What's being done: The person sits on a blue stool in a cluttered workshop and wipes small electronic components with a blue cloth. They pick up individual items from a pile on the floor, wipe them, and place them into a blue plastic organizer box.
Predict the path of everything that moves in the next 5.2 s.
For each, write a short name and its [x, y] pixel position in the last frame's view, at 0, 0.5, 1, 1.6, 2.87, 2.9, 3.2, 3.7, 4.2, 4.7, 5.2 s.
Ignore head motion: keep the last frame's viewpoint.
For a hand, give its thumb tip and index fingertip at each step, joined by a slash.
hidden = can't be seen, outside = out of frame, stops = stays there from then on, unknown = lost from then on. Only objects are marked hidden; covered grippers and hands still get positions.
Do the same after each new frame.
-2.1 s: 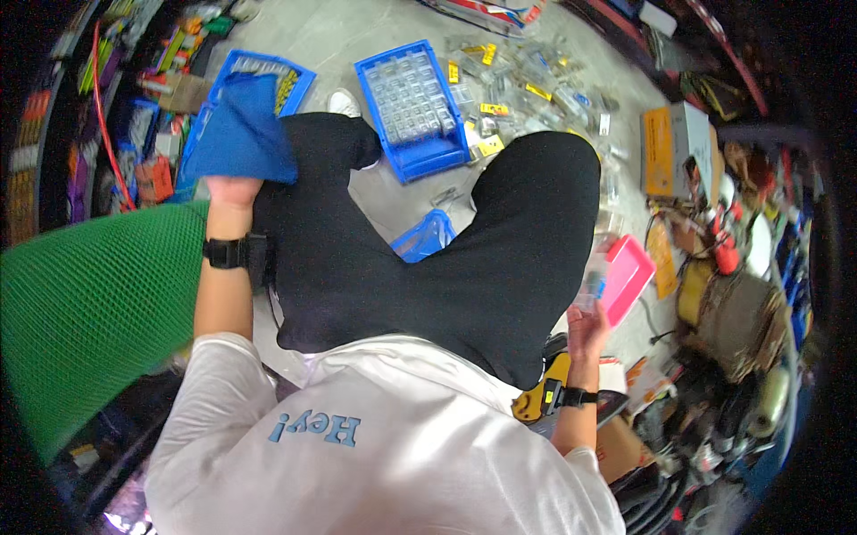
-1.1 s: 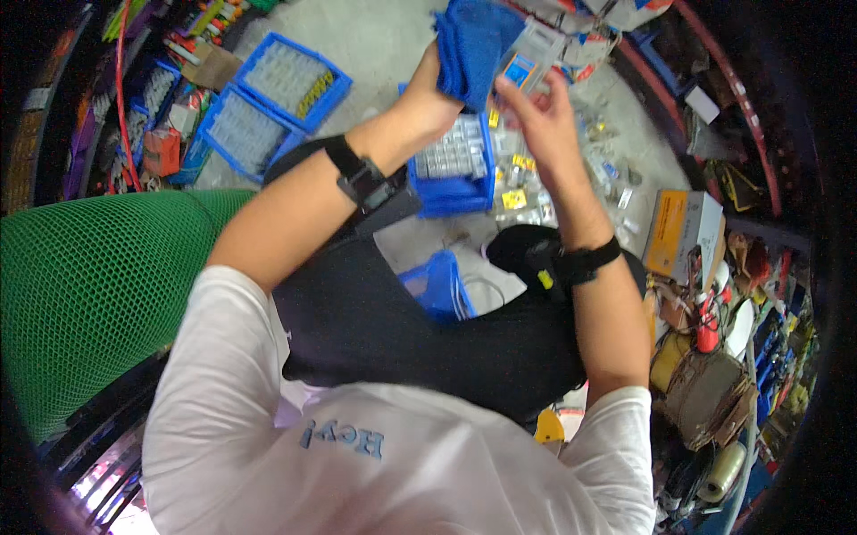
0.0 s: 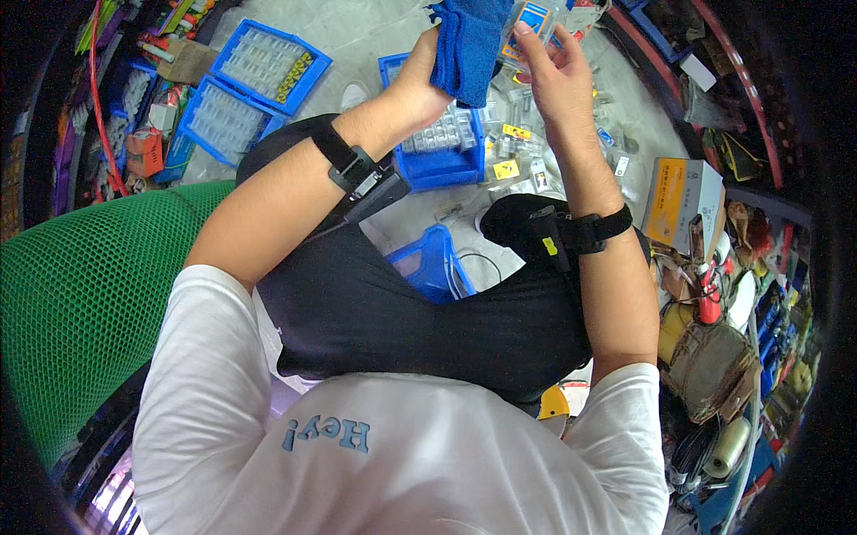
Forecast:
blue cloth: [469, 48] [456, 48] [430, 40] [440, 47] [435, 35] [438, 42] [419, 28] [435, 48] [459, 69] [439, 36] [429, 27]
clear plastic case with blue label: [530, 27] [519, 33] [592, 53] [515, 18] [612, 46] [625, 47] [583, 49] [618, 52] [651, 61] [665, 57] [717, 41]
left hand: [471, 31]/[495, 30] [453, 22]/[481, 20] [433, 19]/[452, 19] [436, 3]/[481, 5] [436, 17]/[454, 12] [439, 23]/[455, 16] [432, 9]/[454, 3] [450, 19]/[471, 21] [458, 44]/[478, 45] [434, 5]/[462, 11] outside
right hand: [509, 34]/[542, 27] [513, 39]/[516, 29] [476, 58]/[494, 49] [517, 35]/[510, 10] [484, 44]/[519, 27] [493, 39]/[526, 25] [470, 56]/[502, 37] [484, 51]/[516, 32] [502, 42]/[546, 33] [519, 35]/[540, 29] [561, 36]/[549, 32]

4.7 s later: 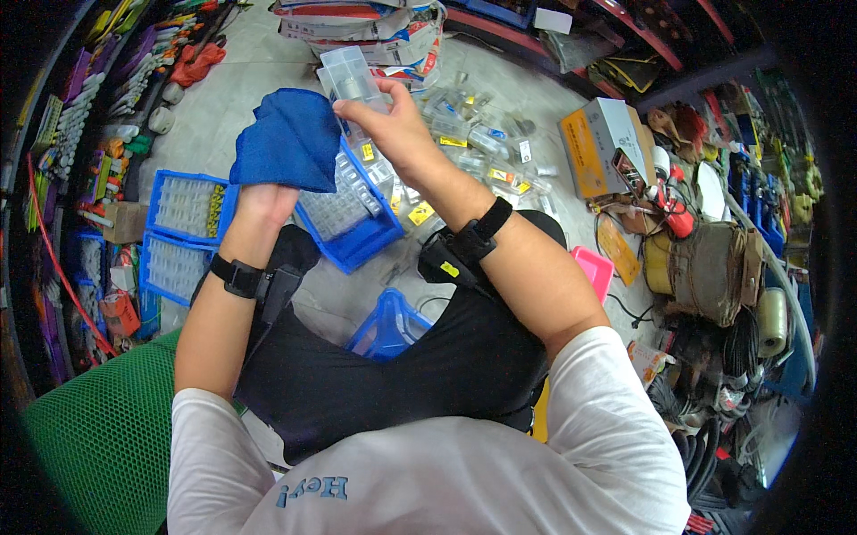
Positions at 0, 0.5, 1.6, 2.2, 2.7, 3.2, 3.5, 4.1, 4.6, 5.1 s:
blue cloth: [288, 140] [279, 136] [228, 116] [248, 115] [261, 109] [258, 109] [262, 105] [278, 99] [269, 105] [276, 112]
clear plastic case with blue label: [352, 87] [283, 91] [336, 93] [314, 167] [305, 172] stops
left hand: [271, 118]/[297, 108] [255, 117]/[282, 104] [194, 112]/[215, 87] [215, 89]/[226, 89] [226, 77]/[238, 79] [224, 77]/[239, 79] [225, 77]/[241, 75] [231, 70]/[248, 61] [230, 75]/[241, 76] [237, 76]/[250, 70]
right hand: [339, 108]/[366, 84] [371, 86]/[371, 85] [408, 82]/[415, 73] [358, 163]/[360, 144] [366, 158]/[368, 149] [391, 207]/[391, 200] [390, 225]/[392, 224] [345, 240]/[346, 233] [386, 202]/[381, 193] [385, 205]/[387, 201]

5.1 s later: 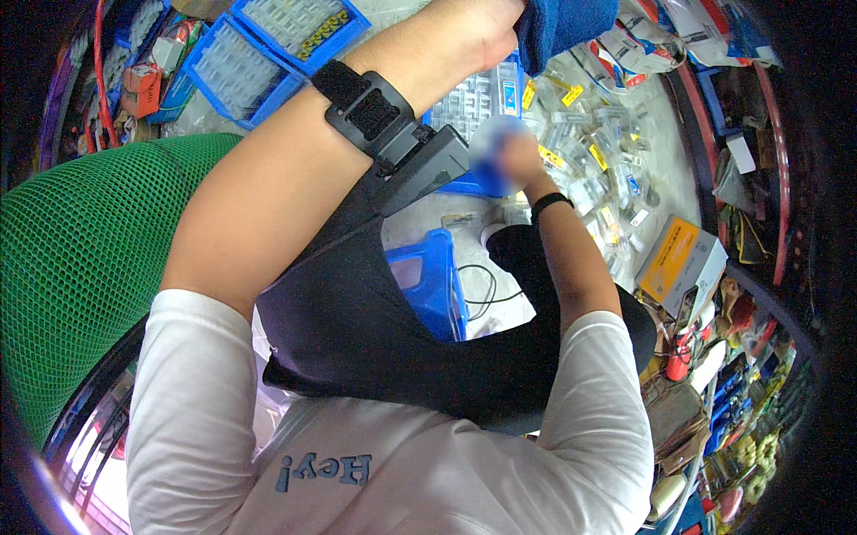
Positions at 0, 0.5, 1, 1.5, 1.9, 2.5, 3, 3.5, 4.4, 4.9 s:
blue cloth: [568, 27] [576, 24] [557, 12] [560, 13] outside outside outside [583, 3] [567, 23] [564, 22]
clear plastic case with blue label: [509, 94] [509, 94] [501, 84] [515, 107] hidden hidden hidden hidden [500, 147] hidden
right hand: [502, 156]/[505, 153] [464, 169]/[465, 160] [493, 90]/[513, 63] [509, 128]/[522, 102] [509, 146]/[515, 112] [507, 144]/[514, 122] [516, 148]/[522, 135] [509, 152]/[506, 139] [501, 148]/[501, 143] [486, 165]/[492, 130]

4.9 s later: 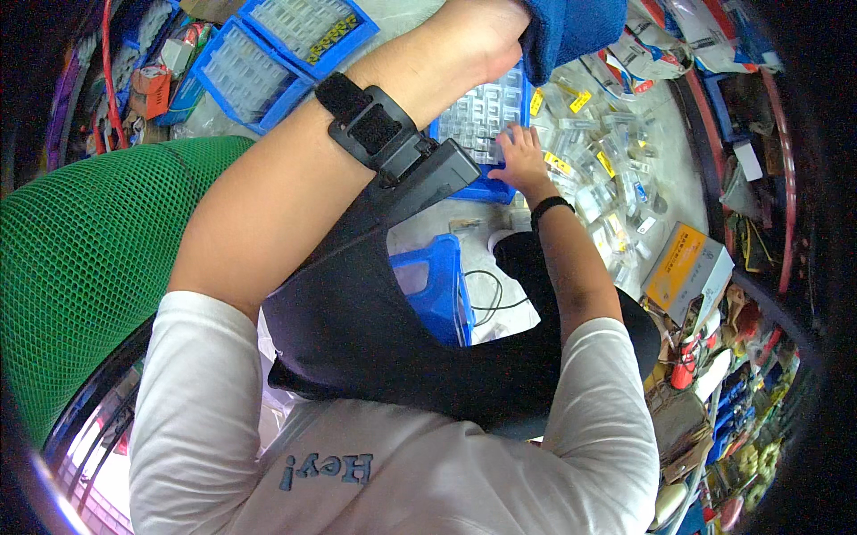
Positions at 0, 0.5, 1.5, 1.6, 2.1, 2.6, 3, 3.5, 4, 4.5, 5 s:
blue cloth: [573, 31] [572, 42] outside outside outside outside outside outside [499, 4] [499, 10] [489, 12]
clear plastic case with orange-yellow label: hidden hidden hidden [628, 230] [628, 230] [628, 230] [628, 230] [625, 226] [606, 226] [619, 231] [619, 231]
left hand: outside outside outside outside outside outside outside outside outside [504, 16]/outside [509, 18]/outside
right hand: [496, 171]/[503, 137] [494, 164]/[500, 141] [461, 150]/[455, 140] [456, 150]/[451, 141] [457, 139]/[462, 119] [636, 205]/[639, 196] [606, 218]/[623, 220] [633, 225]/[635, 230] [614, 234]/[598, 244] [628, 248]/[629, 250] [641, 258]/[635, 251]

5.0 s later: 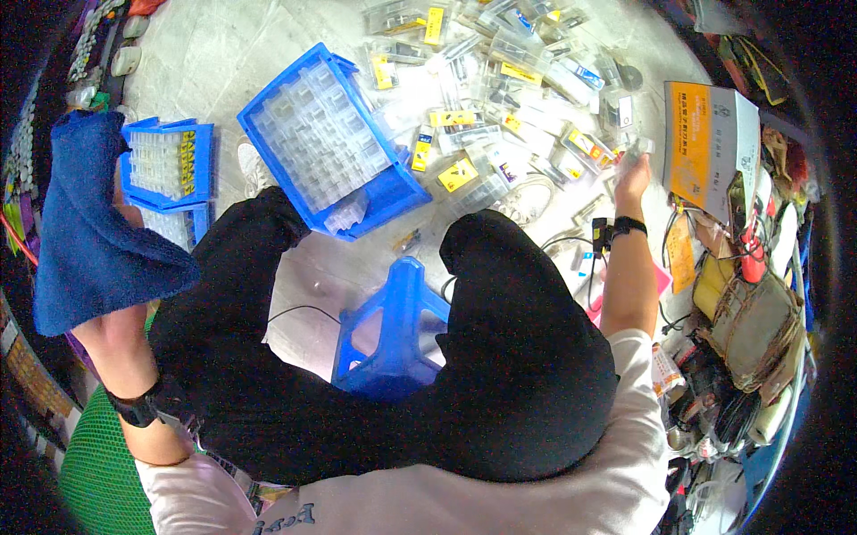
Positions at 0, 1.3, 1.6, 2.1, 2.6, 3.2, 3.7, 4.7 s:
blue cloth: [96, 234] [116, 219] [119, 224] [113, 235] [113, 239] [101, 251] [97, 263] [105, 257]
clear plastic case with orange-yellow label: [588, 147] [587, 148] [582, 144] [631, 179] [595, 146] [575, 130] stops
clear plastic case with green-yellow label: hidden hidden hidden hidden hidden hidden [511, 145] [469, 163]
left hand: [116, 192]/[92, 138] [119, 200]/[92, 141] [70, 242]/[96, 177] [68, 251]/[87, 193] [61, 269]/[80, 190] [81, 256]/[77, 216] [125, 235]/[83, 201] [146, 254]/[109, 221]
right hand: [641, 150]/[630, 144] [611, 143]/[630, 157] [601, 137]/[632, 161] [649, 176]/[643, 166] [629, 146]/[590, 116] [508, 151]/[521, 136] [542, 142]/[541, 129] [493, 185]/[494, 175]

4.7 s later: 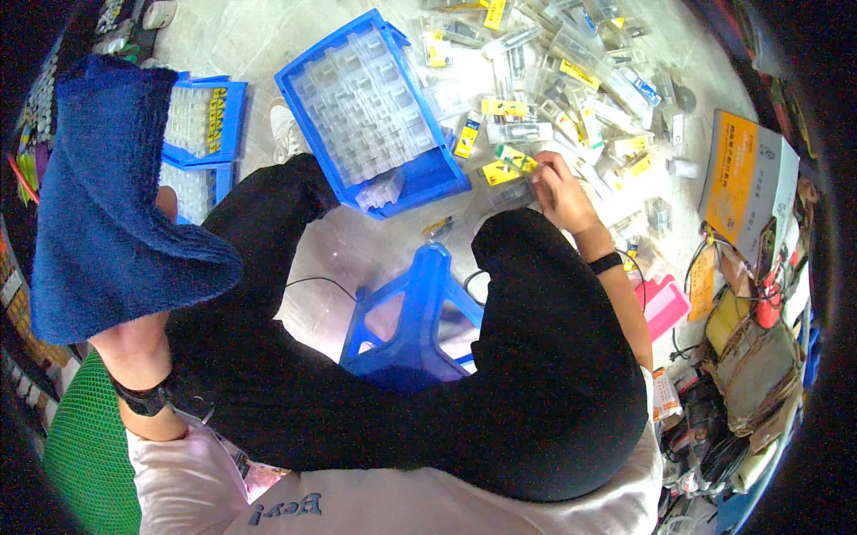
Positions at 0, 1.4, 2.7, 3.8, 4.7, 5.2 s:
blue cloth: [114, 214] [108, 223] [115, 223] [123, 223] [140, 208] [139, 225]
clear plastic case with blue and orange label: hidden [639, 118] [624, 116] [629, 131] [637, 132] [571, 128]
left hand: [160, 214]/[123, 173] [131, 221]/[108, 156] [138, 212]/[119, 136] [164, 196]/[132, 122] [149, 252]/[144, 180] [63, 268]/[120, 177]
right hand: [538, 185]/[540, 175] [618, 130]/[657, 117] [616, 132]/[636, 123] [636, 150]/[657, 144] [622, 126]/[645, 116] [543, 143]/[563, 114]

